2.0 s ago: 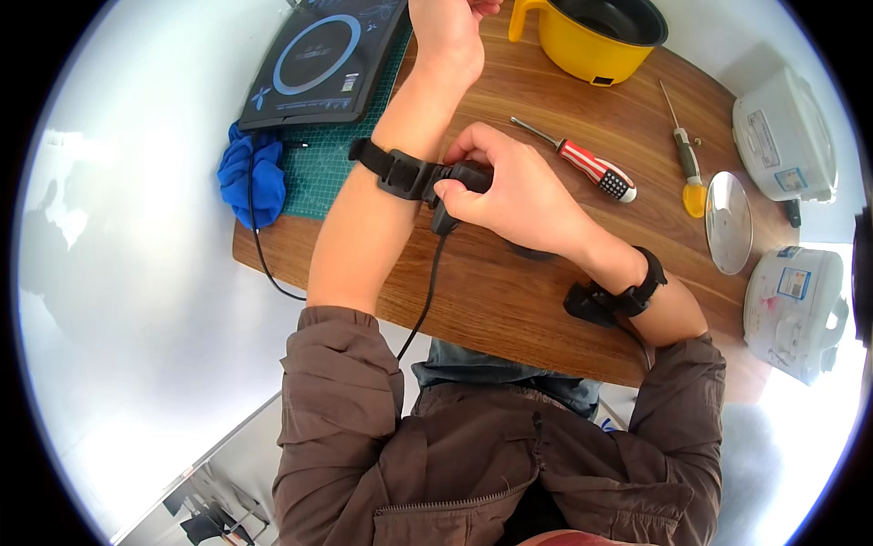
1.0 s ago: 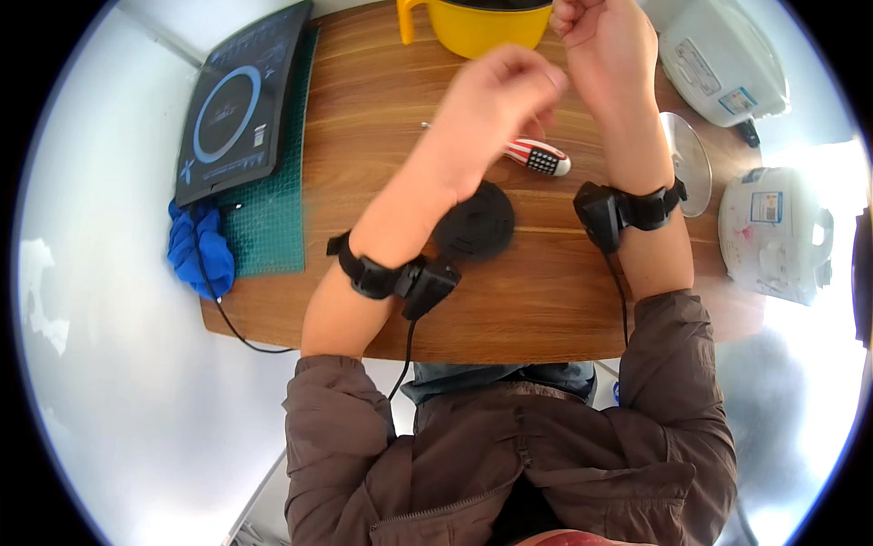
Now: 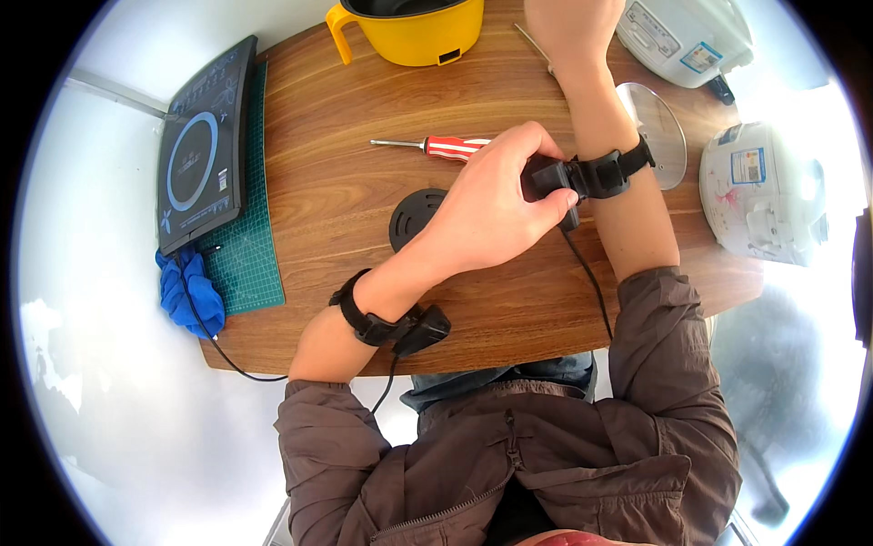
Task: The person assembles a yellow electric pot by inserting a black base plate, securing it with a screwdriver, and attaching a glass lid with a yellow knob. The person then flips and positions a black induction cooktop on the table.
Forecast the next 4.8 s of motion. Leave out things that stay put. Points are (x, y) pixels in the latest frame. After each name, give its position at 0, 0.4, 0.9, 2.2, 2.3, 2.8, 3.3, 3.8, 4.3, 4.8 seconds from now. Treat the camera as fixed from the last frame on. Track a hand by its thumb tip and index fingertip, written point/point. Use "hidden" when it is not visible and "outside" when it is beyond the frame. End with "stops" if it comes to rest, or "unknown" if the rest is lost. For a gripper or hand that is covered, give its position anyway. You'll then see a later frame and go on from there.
yellow electric pot: (415, 26) (415, 26) (415, 26) (415, 26) (415, 26) (415, 26) (413, 12) (404, 16) (401, 27) (477, 32)
left hand: (564, 197)/(553, 168) (572, 204)/(564, 173) (582, 188)/(567, 153) (412, 66)/(392, 55) (419, 69)/(409, 64) (359, 66)/(342, 58) (374, 63)/(340, 43) (385, 49)/(341, 12) (373, 52)/(358, 53) (391, 56)/(398, 54)
right hand: outside outside outside (512, 91)/(509, 95) (531, 89)/(529, 90) (527, 101)/(528, 92) (521, 105)/(520, 92) (514, 110)/(515, 98) (508, 109)/(511, 97) (510, 106)/(518, 53)

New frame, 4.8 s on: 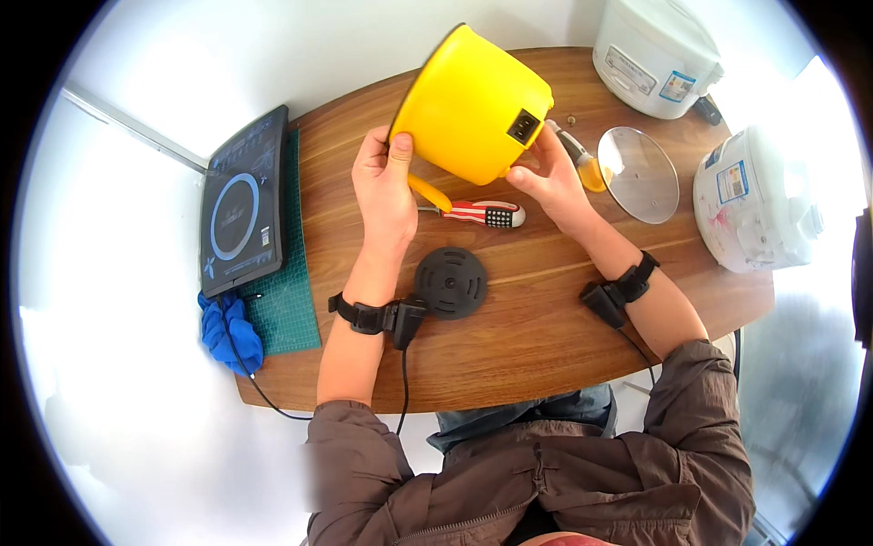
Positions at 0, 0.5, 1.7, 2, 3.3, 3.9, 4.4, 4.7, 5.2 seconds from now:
yellow electric pot: (471, 106) (470, 116) (411, 126) (403, 127) (403, 131) (402, 133) (405, 129) stops
stars-and-stripes screwdriver: (472, 212) (472, 212) (472, 212) (472, 212) (467, 214) (512, 120) (469, 105) (463, 107) (456, 111)
left hand: (402, 135)/(408, 132) (389, 137)/(409, 126) (340, 153)/(361, 132) (329, 157)/(351, 134) (329, 157)/(349, 140) (336, 155)/(353, 141) (341, 158)/(360, 141) stops
right hand: (504, 170)/(511, 117) (484, 203)/(495, 136) (441, 141)/(445, 132) (441, 139)/(443, 132) (502, 227)/(508, 201) (532, 114)/(528, 81) (492, 104)/(489, 58) (478, 111)/(473, 69) (469, 119)/(462, 73)

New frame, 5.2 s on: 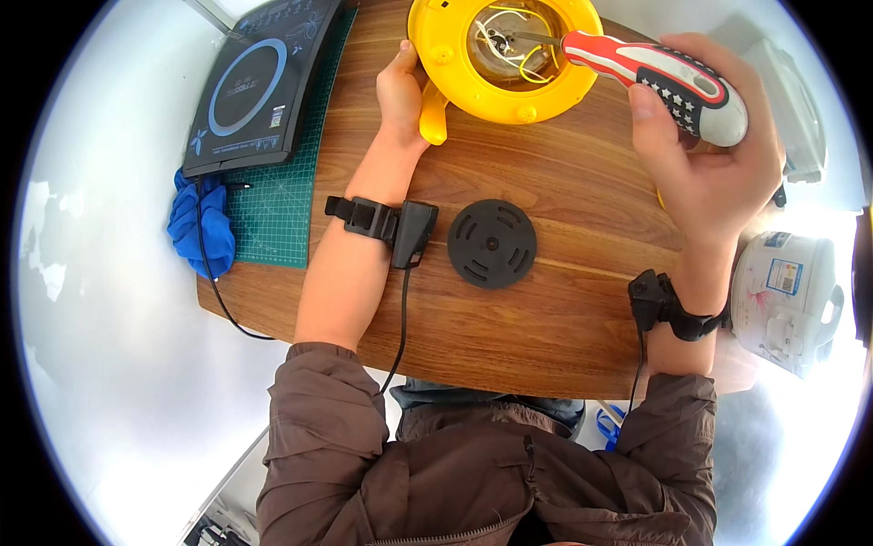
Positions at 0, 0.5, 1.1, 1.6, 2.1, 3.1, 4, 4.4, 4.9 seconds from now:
stars-and-stripes screwdriver: (634, 68) (630, 71) (645, 82) (677, 115) (568, 132) (547, 126) (482, 137) stops
round black base plate: (491, 243) (491, 243) (491, 243) (491, 243) (491, 243) (491, 243) (480, 244) (473, 244) (569, 55)
right hand: (639, 86)/(664, 37) (628, 87)/(652, 38) (675, 108)/(686, 45) (715, 115)/(696, 76) (603, 141)/(598, 113) (586, 137)/(575, 98) (515, 284)/(460, 206) (503, 265)/(454, 196) (546, 108)/(620, 3)

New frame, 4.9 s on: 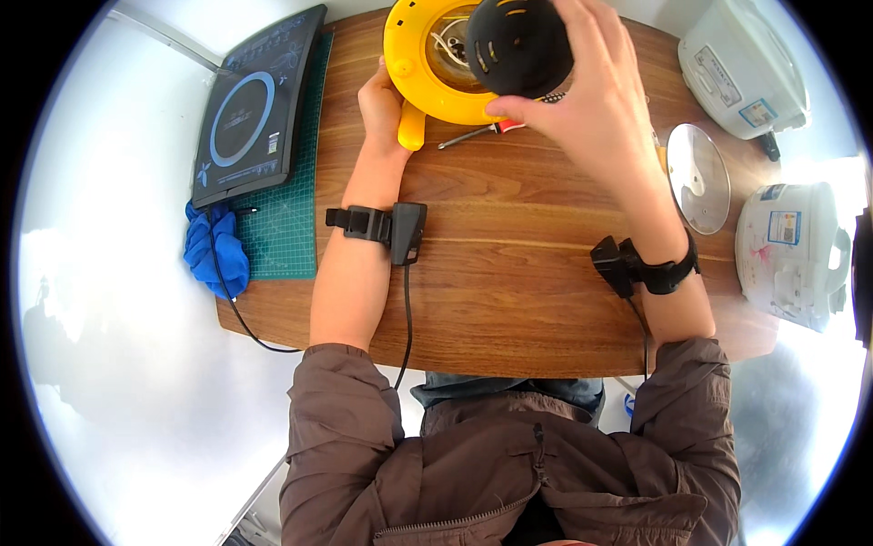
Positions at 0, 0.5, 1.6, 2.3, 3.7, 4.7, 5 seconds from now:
yellow electric pot: (461, 52) (487, 58) (485, 43) (471, 50) (460, 51) (483, 56) (496, 59)
round black base plate: (518, 45) (494, 50) (490, 41) (486, 47) (460, 51) (487, 56) (506, 60)
small metal screw: (646, 99) (646, 99) (646, 99) (646, 99) (646, 99) (538, 64) (503, 72)
left hand: (383, 59)/(412, 46) (396, 57)/(432, 48) (398, 59)/(431, 47) (398, 64)/(425, 48) (396, 66)/(417, 56) (402, 63)/(429, 49) (405, 57)/(439, 47)
right hand: (508, 98)/outside (491, 105)/(500, 18) (476, 123)/(470, 44) (476, 138)/(455, 66) (659, 104)/(656, 89) (549, 67)/(547, 53) (518, 78)/(519, 67)

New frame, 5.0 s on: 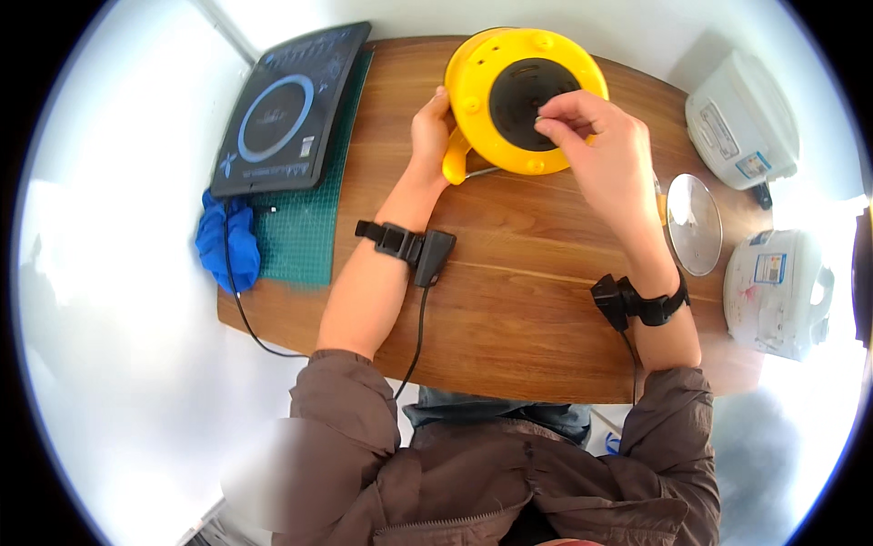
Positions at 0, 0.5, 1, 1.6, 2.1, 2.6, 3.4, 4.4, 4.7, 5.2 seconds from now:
yellow electric pot: (525, 101) (534, 103) (537, 104) (535, 105) (535, 103) (531, 101) (480, 69) stops
stars-and-stripes screwdriver: (484, 171) (484, 171) (484, 171) (484, 171) (484, 171) (484, 171) (543, 165) (644, 44) (629, 30) (627, 80)
round black base plate: (533, 104) (547, 109) (549, 111) (549, 110) (548, 108) (543, 105) (488, 67) (484, 66) (490, 75) (489, 73)
small metal screw: (537, 116) (542, 113) (544, 117) (543, 113) (544, 110) (544, 104) (489, 67) (485, 66) (491, 75) (490, 73)
left hand: (443, 87)/(475, 83) (445, 86)/(480, 86) (448, 84)/(484, 86) (449, 86)/(483, 86) (448, 86)/(482, 85) (447, 91)/(477, 86) (402, 89)/(429, 72) (411, 91)/(434, 73) (403, 89)/(435, 74) (405, 88)/(436, 73)
right hand: (549, 123)/(550, 114) (556, 121)/(557, 113) (560, 117)/(565, 112) (561, 111)/(567, 111) (559, 110)/(570, 111) (559, 110)/(568, 111) (574, 182)/(568, 147) (678, 43)/(675, 32) (654, 34)/(665, 27) (624, 96)/(647, 68)

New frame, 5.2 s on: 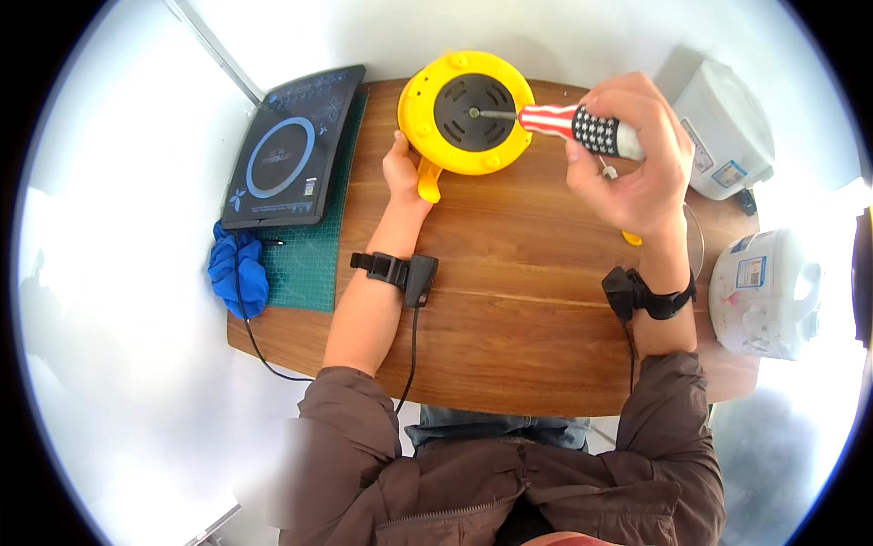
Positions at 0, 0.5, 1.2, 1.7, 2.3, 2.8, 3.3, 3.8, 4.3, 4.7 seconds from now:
stars-and-stripes screwdriver: (566, 124) (563, 121) (552, 123) (538, 127) (544, 119) (548, 117) (554, 117) (549, 119) stops
right hand: (580, 132)/(594, 105) (572, 133)/(586, 106) (565, 131)/(573, 105) (550, 147)/(546, 118) (559, 141)/(559, 103) (551, 143)/(566, 99) (560, 128)/(568, 82) (544, 128)/(571, 81) (562, 138)/(560, 82) (540, 141)/(559, 85)

